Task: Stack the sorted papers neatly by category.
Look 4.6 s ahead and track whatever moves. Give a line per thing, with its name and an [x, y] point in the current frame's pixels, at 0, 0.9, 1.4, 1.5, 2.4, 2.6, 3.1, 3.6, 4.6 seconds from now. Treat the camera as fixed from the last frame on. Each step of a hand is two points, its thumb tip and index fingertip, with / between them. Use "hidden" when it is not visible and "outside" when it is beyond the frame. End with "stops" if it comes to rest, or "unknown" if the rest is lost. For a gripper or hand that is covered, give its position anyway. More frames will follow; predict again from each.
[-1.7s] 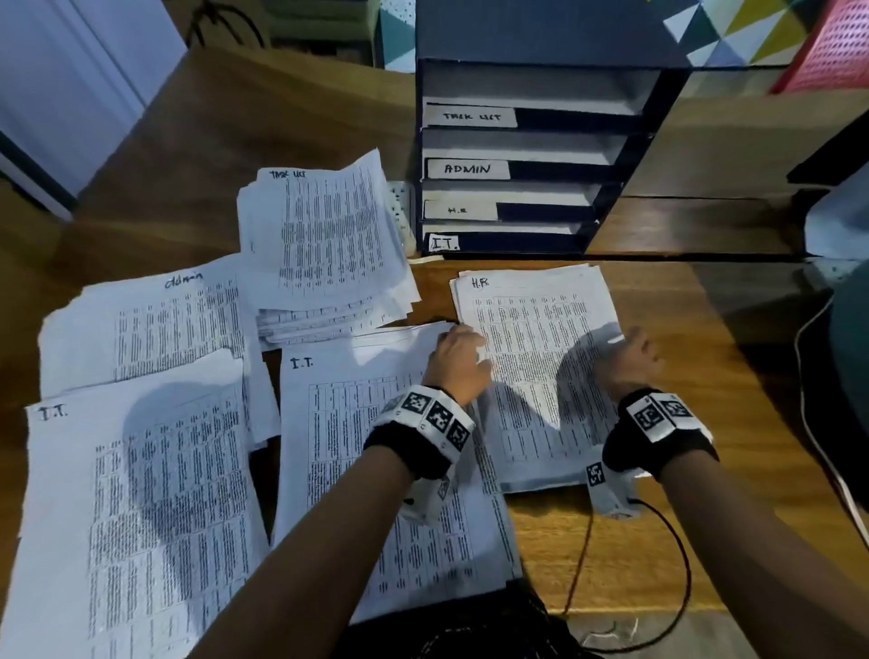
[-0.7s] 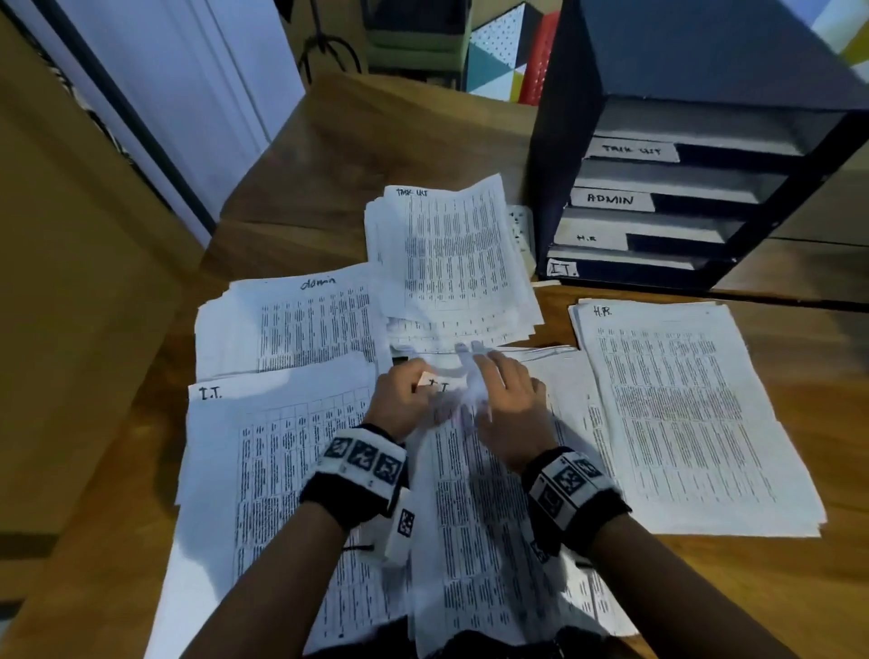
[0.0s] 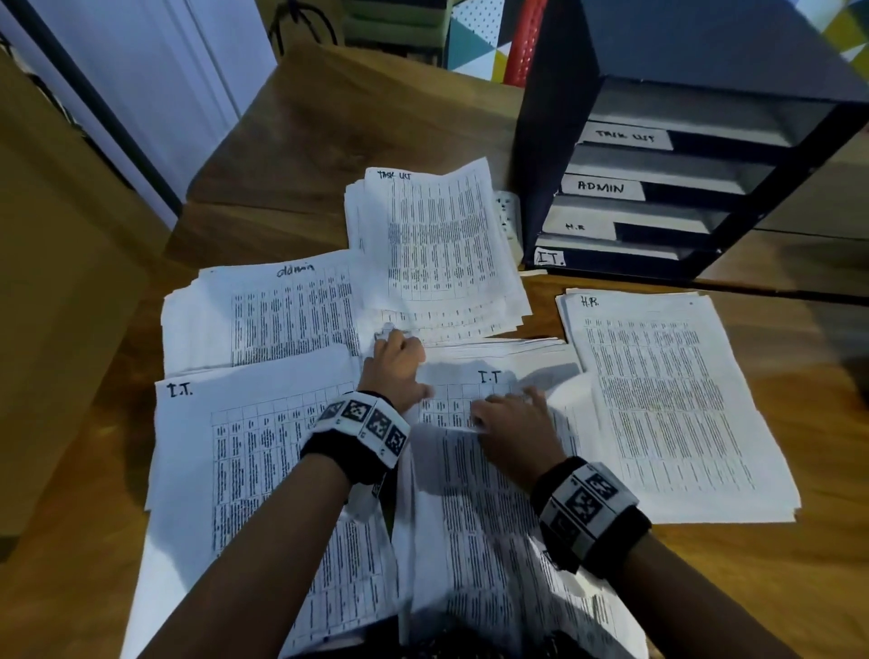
printed sheets labeled I.T.: [505, 530] [506, 519] [507, 523] [493, 491] [321, 492] [311, 503] [274, 505] stops
left hand: [435, 387]/[420, 355] [441, 363]/[432, 395] [455, 355]/[444, 368] [442, 339]/[461, 356] [237, 446]/[179, 446] [243, 453]/[173, 459] [373, 368]/[364, 349] [448, 398]/[415, 358] [433, 382]/[415, 350]
right hand: [473, 416]/[471, 416] [497, 444]/[490, 421] [487, 412]/[483, 408] [503, 361]/[496, 342] [386, 457]/[386, 409] [355, 483]/[379, 423] [471, 391]/[465, 364] [486, 413]/[478, 393] [491, 438]/[491, 422]

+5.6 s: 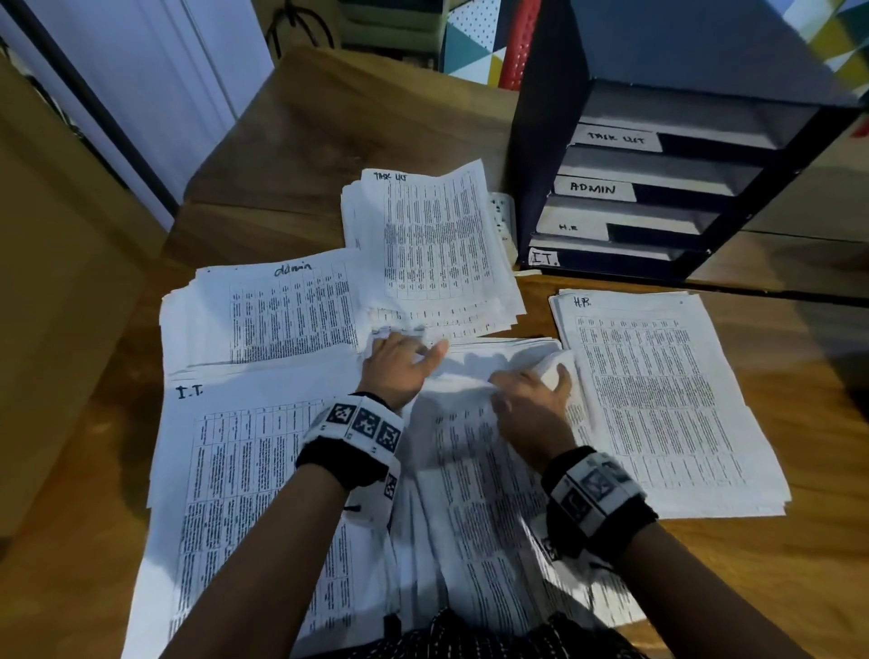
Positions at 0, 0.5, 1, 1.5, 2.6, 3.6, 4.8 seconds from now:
printed sheets labeled Task List: [502, 496] [477, 392] [440, 201] [421, 236] [423, 245] stops
printed sheets labeled H.R.: hidden hidden [503, 490] [503, 490] [497, 476] [490, 487] [485, 438]
left hand: [447, 336]/[433, 354] [418, 349]/[414, 359] [386, 252]/[379, 251] [369, 285]/[350, 256] [430, 371]/[424, 347] [430, 367]/[437, 392] [427, 354]/[426, 367]
right hand: [503, 382]/[489, 378] [539, 329]/[567, 297] [520, 274]/[510, 267] [479, 299]/[499, 268] [468, 445]/[472, 426] [465, 399]/[477, 338] [479, 307]/[479, 265]

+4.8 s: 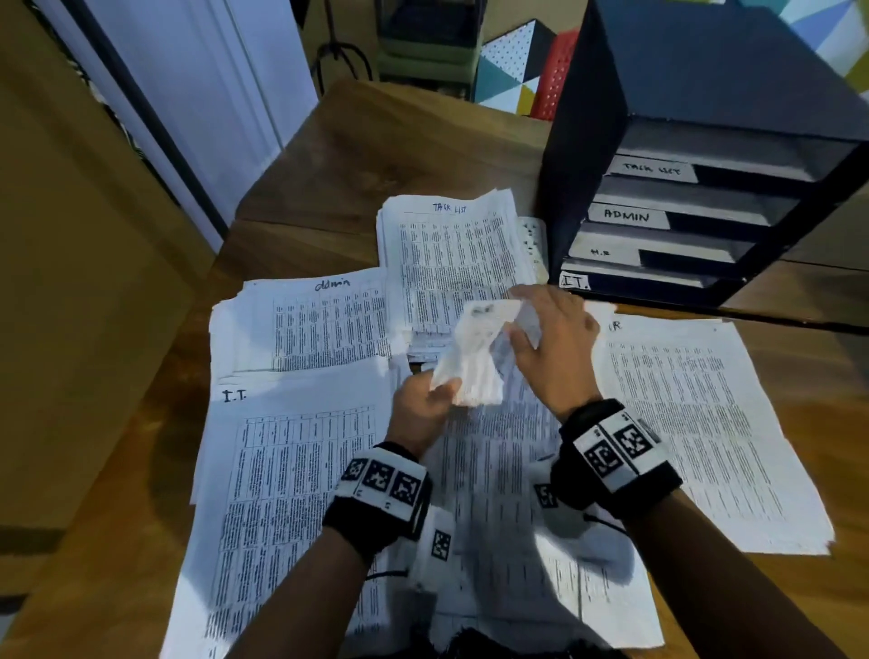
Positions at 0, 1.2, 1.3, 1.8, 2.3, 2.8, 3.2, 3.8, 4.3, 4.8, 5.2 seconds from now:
printed sheets labeled H.R.: [516, 455] [683, 393] [681, 402] [679, 418] [691, 421] stops
printed sheet labeled Admin: hidden [531, 489] [531, 489] [531, 489] [529, 526] [523, 536] [512, 443] [459, 305] [361, 264] [317, 337] [319, 327]
left hand: [462, 370]/[459, 383] [558, 413]/[542, 357] [557, 422]/[535, 356] [506, 407]/[471, 350] [492, 385]/[494, 411] [439, 382]/[447, 363] [480, 376]/[480, 365] [387, 320]/[364, 339] [353, 335]/[342, 382] [346, 331]/[325, 360] [432, 361]/[433, 367]
right hand: [514, 326]/[516, 286] [768, 422]/[764, 426] [773, 431]/[766, 433] [696, 414]/[733, 378] [514, 419]/[502, 402] [515, 437]/[511, 439] [530, 316]/[529, 314] [527, 329]/[522, 324] [435, 313]/[422, 319] [400, 373]/[394, 369] [509, 380]/[501, 381]

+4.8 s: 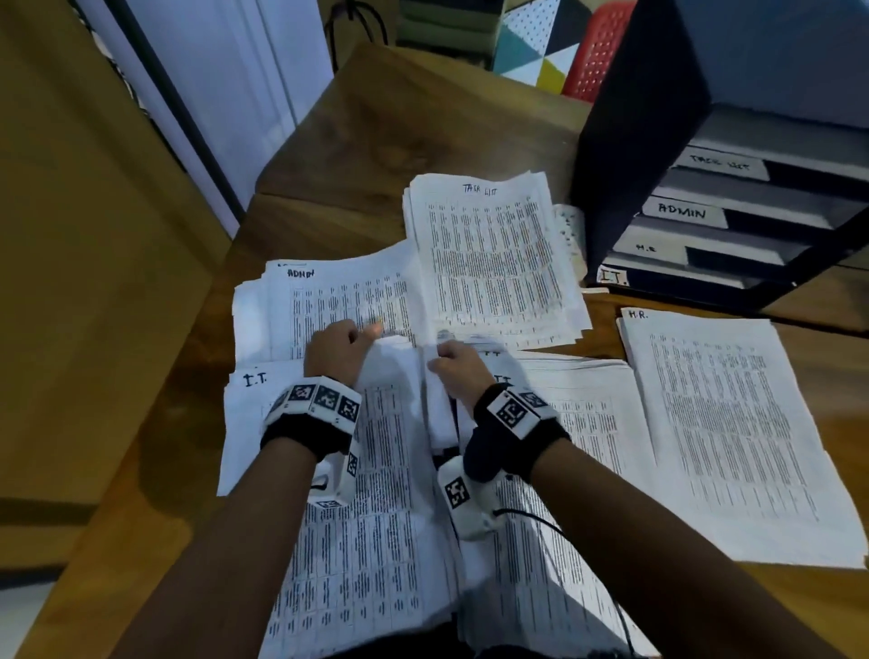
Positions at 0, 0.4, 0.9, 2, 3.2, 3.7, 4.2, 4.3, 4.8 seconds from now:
printed sheets labeled I.T.: [563, 496] [563, 496] [566, 512] [561, 514] [555, 467] [463, 354] [363, 473] [347, 483] [317, 482]
left hand: [378, 320]/[357, 350] [469, 356]/[469, 362] [484, 375]/[489, 357] [493, 386]/[493, 392] [545, 410]/[524, 404] [388, 308]/[369, 301] [284, 431]/[228, 428] [288, 427]/[233, 428] [401, 351]/[398, 346]
right hand: [435, 367]/[430, 364] [550, 380]/[541, 380] [538, 437]/[531, 420] [558, 437]/[552, 445] [562, 365]/[592, 320] [537, 383]/[525, 359] [429, 487]/[443, 418] [410, 497]/[424, 442] [523, 407]/[518, 390]

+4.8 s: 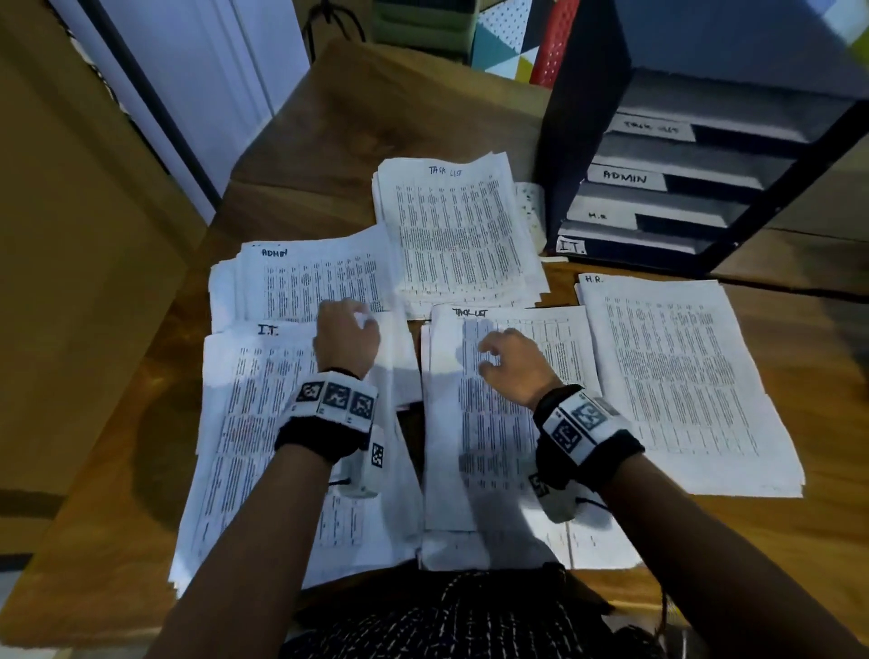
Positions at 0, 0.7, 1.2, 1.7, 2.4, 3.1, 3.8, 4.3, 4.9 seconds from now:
printed sheet labeled Task List: [519, 421] [525, 427] [525, 449] [495, 281] [455, 208] [462, 220] stops
left hand: [367, 316]/[365, 312] [497, 353]/[482, 350] [450, 330]/[446, 323] [427, 277]/[431, 283] [413, 244]/[396, 229] [440, 335]/[430, 324] [469, 359]/[468, 359] [448, 318]/[469, 347] [462, 325]/[478, 331]
right hand: [481, 362]/[478, 349] [509, 363]/[515, 314] [507, 378]/[502, 391] [541, 209]/[569, 165] [515, 247]/[514, 244] [494, 342]/[496, 325] [496, 370]/[499, 327] [486, 362]/[497, 324] [471, 380]/[491, 317]

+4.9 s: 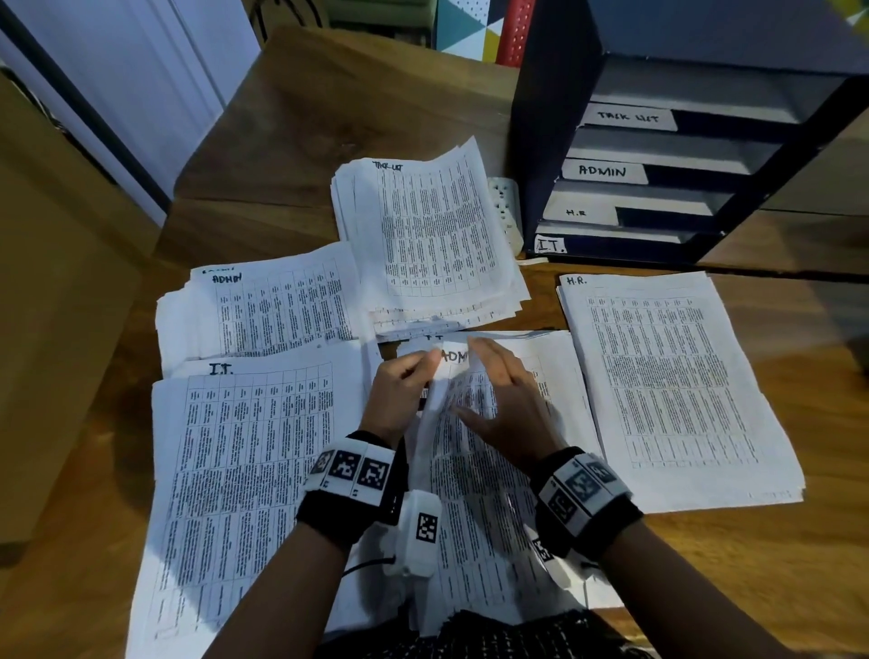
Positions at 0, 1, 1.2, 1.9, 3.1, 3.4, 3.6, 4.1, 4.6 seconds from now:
printed sheets labeled Admin: [500, 478] [503, 500] [505, 500] [381, 268] [277, 326] [275, 311] stops
printed sheet labeled I.T.: hidden [504, 476] [504, 476] [504, 476] [504, 476] [504, 476] [504, 476] [505, 493] [503, 500]
left hand: [436, 351]/[455, 356] [419, 361]/[421, 353] [429, 380]/[429, 319] [318, 283]/[324, 291] [302, 356]/[297, 357] [398, 353]/[395, 343] [431, 360]/[410, 354] [494, 399]/[459, 422] [457, 333]/[445, 346]
right hand: [451, 409]/[468, 338] [492, 436]/[490, 437] [480, 412]/[476, 413] [472, 318]/[483, 291] [391, 342]/[378, 337] [473, 353]/[466, 359] [484, 395]/[477, 387] [483, 410]/[482, 389] [494, 380]/[484, 380]

